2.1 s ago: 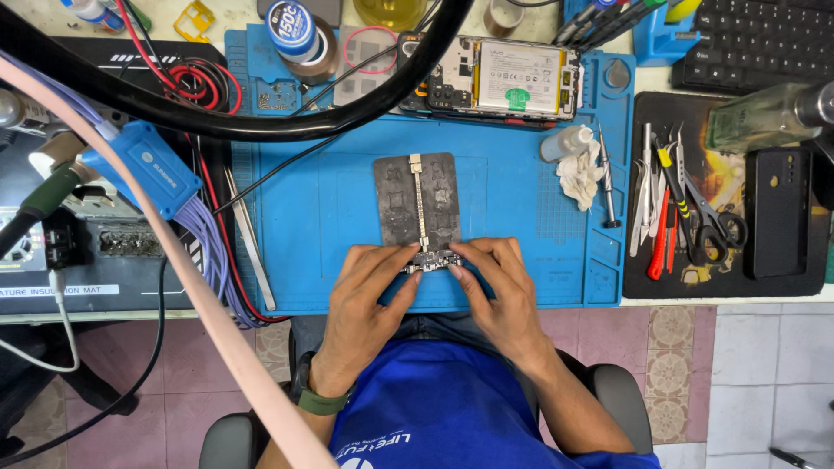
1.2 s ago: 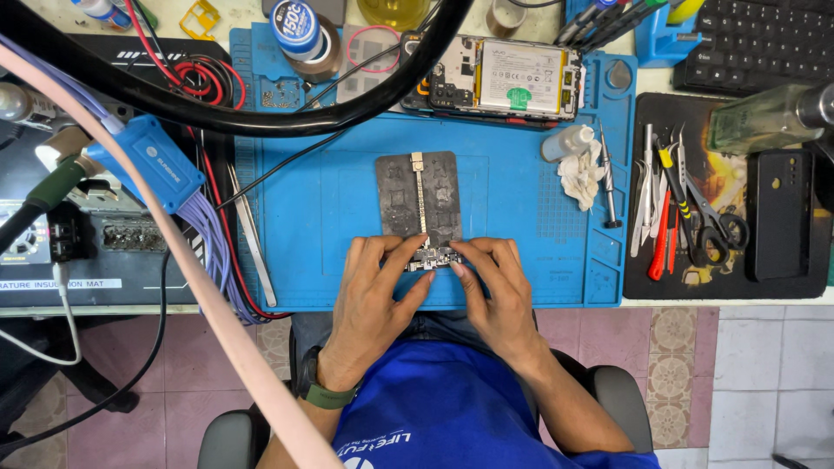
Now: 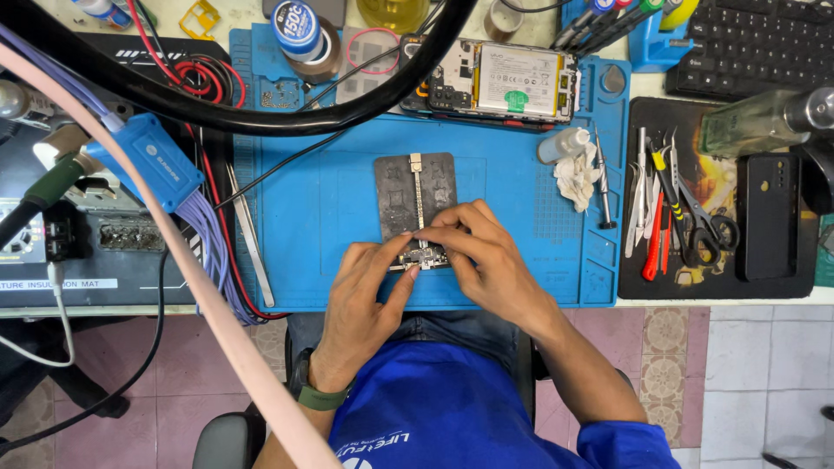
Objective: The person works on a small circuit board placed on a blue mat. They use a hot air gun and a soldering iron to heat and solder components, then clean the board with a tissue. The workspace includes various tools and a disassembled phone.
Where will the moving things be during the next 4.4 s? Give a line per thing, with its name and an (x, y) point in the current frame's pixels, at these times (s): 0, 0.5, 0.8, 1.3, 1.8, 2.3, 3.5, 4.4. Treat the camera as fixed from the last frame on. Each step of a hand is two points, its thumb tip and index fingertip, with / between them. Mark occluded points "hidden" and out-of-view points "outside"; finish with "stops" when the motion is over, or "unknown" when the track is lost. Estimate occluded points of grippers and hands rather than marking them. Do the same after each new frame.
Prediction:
left hand: (416, 270)/(406, 232) (413, 270)/(409, 244) (403, 267)/(408, 246) (411, 275)/(407, 250) (413, 277)/(409, 249) (410, 276)/(406, 250) (400, 274)/(399, 250) (402, 277)/(401, 252)
right hand: (444, 249)/(421, 233) (443, 258)/(437, 228) (437, 275)/(433, 246) (458, 272)/(461, 255) (453, 272)/(459, 261) (453, 270)/(458, 259) (454, 274)/(455, 258) (438, 276)/(440, 248)

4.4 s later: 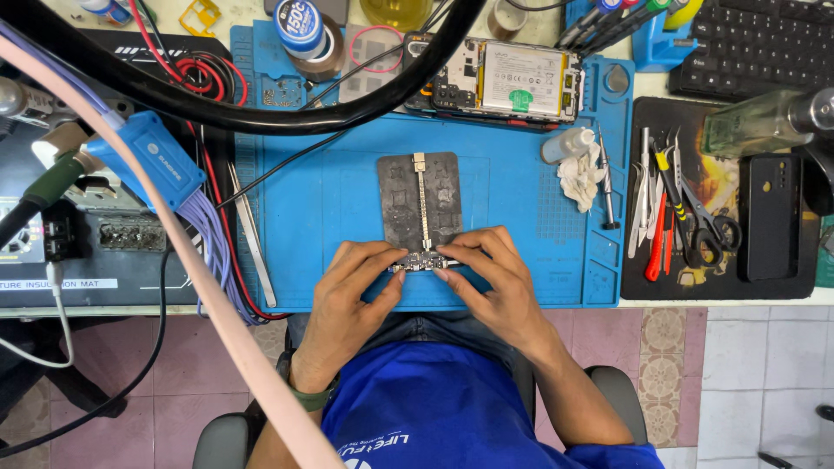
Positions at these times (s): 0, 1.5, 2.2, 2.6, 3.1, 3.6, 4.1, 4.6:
small circuit board: (424, 262) (428, 255) (423, 254) (429, 249) (433, 242) (423, 225) (429, 218) (435, 210)
dark circuit board holder with clamp: (420, 203) (416, 201) (420, 199) (423, 200) (420, 193) (418, 191) (423, 185) (439, 195)
left hand: (403, 276)/(402, 250) (431, 270)/(427, 240) (430, 272)/(428, 228) (435, 264)/(410, 203) (437, 262)/(409, 206) (429, 251)/(400, 197) (438, 248)/(404, 177) (442, 261)/(410, 173)
right hand: (439, 275)/(441, 247) (423, 206)/(419, 188) (430, 215)/(425, 201) (444, 214)/(428, 199) (448, 209)/(438, 196) (446, 204)/(429, 192) (441, 194)/(443, 185) unknown

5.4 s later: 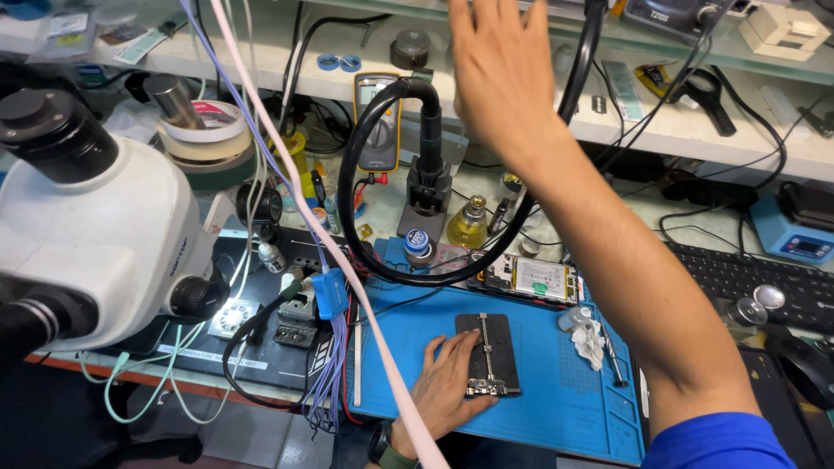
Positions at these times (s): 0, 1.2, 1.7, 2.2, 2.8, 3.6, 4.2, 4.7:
blue power cable box with purple leads: (330, 293) (330, 293) (330, 293) (330, 293) (330, 293) (285, 339) (155, 362) (177, 358)
black soldering iron stand: (297, 317) (297, 317) (297, 317) (297, 317) (297, 317) (297, 317) (300, 294) (315, 302)
soldering iron with green grip: (280, 300) (280, 300) (280, 300) (280, 300) (280, 300) (280, 300) (280, 300) (310, 328)
left hand: (494, 404)/(472, 330) (498, 396)/(477, 330) (496, 396)/(474, 329) (492, 396)/(472, 326) (388, 382)/(386, 380) (307, 438)/(317, 422) outside outside
right hand: (463, 76)/(454, 30) (650, 74)/(690, 39) unknown

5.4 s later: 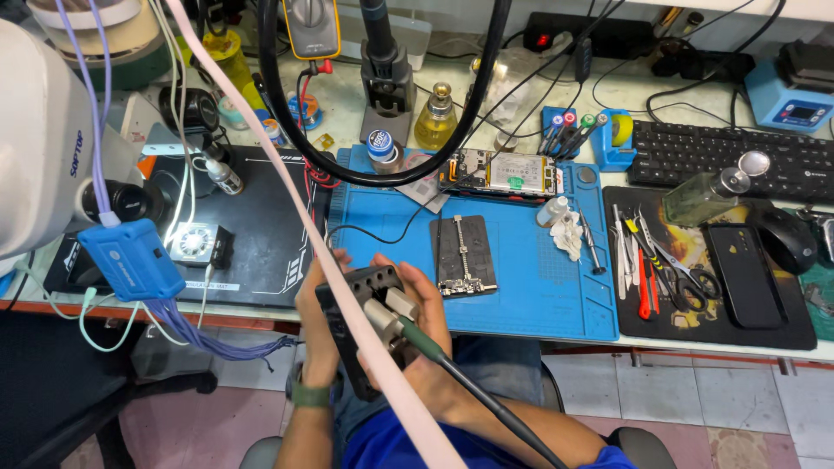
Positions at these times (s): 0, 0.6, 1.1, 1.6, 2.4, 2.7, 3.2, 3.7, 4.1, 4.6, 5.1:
black soldering iron stand: (369, 326) (435, 289) (445, 284) (448, 278) (446, 272) (449, 271) (461, 273) (457, 278) (474, 272) (551, 274) (611, 261)
soldering iron with green grip: (430, 347) (477, 353) (482, 341) (482, 333) (485, 326) (487, 328) (494, 329) (493, 333) (505, 327) (591, 347) (639, 344)
flat silver stencil sheet: (425, 193) (428, 175) (430, 169) (422, 163) (416, 179) (411, 180) (407, 175) (401, 176) (412, 186) stops
left hand: (341, 271)/(344, 261) (456, 205)/(438, 212) (437, 199)/(431, 203) (424, 184)/(424, 194) (411, 196)/(384, 198) (403, 198)/(389, 199) (415, 210)/(410, 206) (426, 206)/(421, 208) (426, 184)/(416, 192) (479, 215)/(455, 215) (479, 204)/(470, 216)
right hand: (355, 357)/(403, 267) (415, 362)/(450, 275) (425, 344)/(457, 271) (427, 335)/(459, 264) (427, 327)/(460, 261) (430, 331)/(462, 262) (436, 327)/(468, 261) (434, 331)/(466, 264) (447, 324)/(480, 257) (518, 332)/(570, 268) (552, 338)/(609, 254)

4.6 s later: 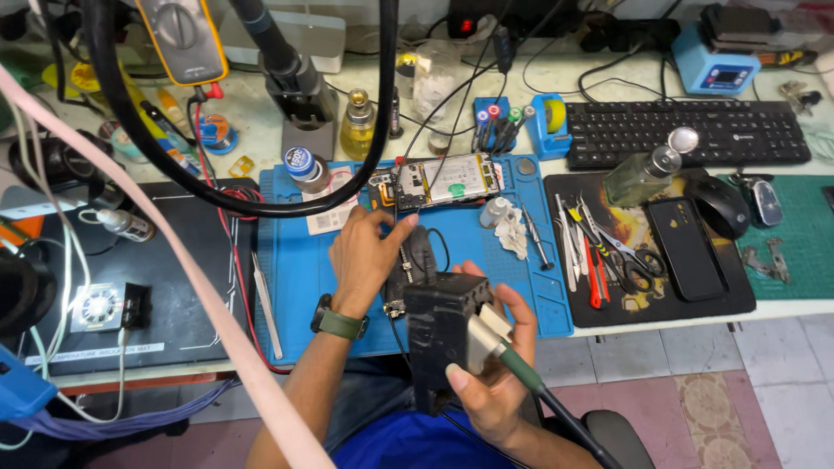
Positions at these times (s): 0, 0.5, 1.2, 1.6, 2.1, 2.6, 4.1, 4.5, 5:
black soldering iron stand: (448, 334) (475, 333) (506, 325) (591, 311) (506, 326) (494, 317) (664, 206) (600, 238) (578, 210)
soldering iron with green grip: (526, 375) (565, 376) (577, 364) (648, 374) (516, 379) (506, 369) (714, 254) (657, 256) (611, 215)
black phone case: (685, 249) (685, 249) (685, 249) (685, 249) (685, 249) (713, 241) (707, 254) stops
bunch of tweezers, cutters and scissors: (601, 250) (601, 250) (601, 250) (601, 250) (592, 239) (641, 246) hidden hidden (621, 257)
left hand: (415, 226)/(391, 228) (410, 217)/(404, 229) (366, 247)/(361, 258) (532, 296)/(536, 291) (496, 307)/(509, 284) (482, 299)/(492, 279) (559, 266)/(546, 243) (551, 259)/(539, 237) (538, 312)/(527, 277)
right hand: (452, 368)/(502, 283) (482, 376)/(534, 271) (504, 351)/(560, 279) (566, 339)/(668, 283) (582, 251)/(612, 218) (613, 248)/(624, 223) (625, 236)/(706, 212) (584, 260)/(634, 230) (555, 232)/(592, 211)

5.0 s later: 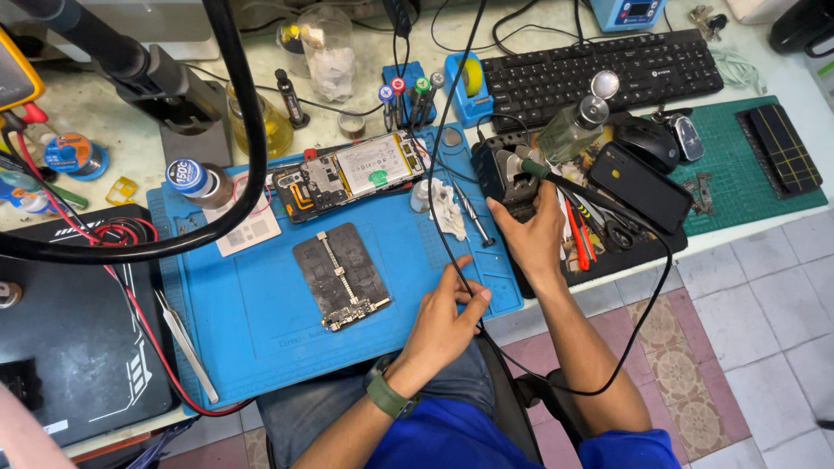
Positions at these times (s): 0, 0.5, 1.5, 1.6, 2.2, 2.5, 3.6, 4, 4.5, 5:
soldering iron with green grip: (545, 175) (543, 175) (565, 277) (454, 275) (491, 243) (580, 236) (428, 315) (423, 303) (418, 290) (422, 294)
crumpled white tissue: (448, 211) (448, 211) (448, 211) (448, 211) (431, 272) (346, 37) (314, 72) stops
black hot air gun with hose: (124, 60) (124, 60) (124, 60) (124, 60) (124, 60) (124, 60) (124, 60) (124, 60) (41, 5) (92, 21)
left hand: (486, 292)/(470, 256) (486, 307)/(483, 268) (367, 335)/(366, 326) (329, 341)/(328, 331) (404, 304)/(393, 266) (340, 62)/(329, 42) (275, 339)/(272, 320) (260, 337)/(248, 339) (78, 40)/(95, 79) outside
right hand: (491, 202)/(526, 173) (563, 207)/(581, 159) (527, 288)/(528, 264) (443, 288)/(444, 269) (437, 288)/(471, 255) (520, 249)/(557, 241) (408, 304)/(403, 287) (405, 296)/(400, 277) (400, 282)/(397, 264) (405, 289)/(401, 270)

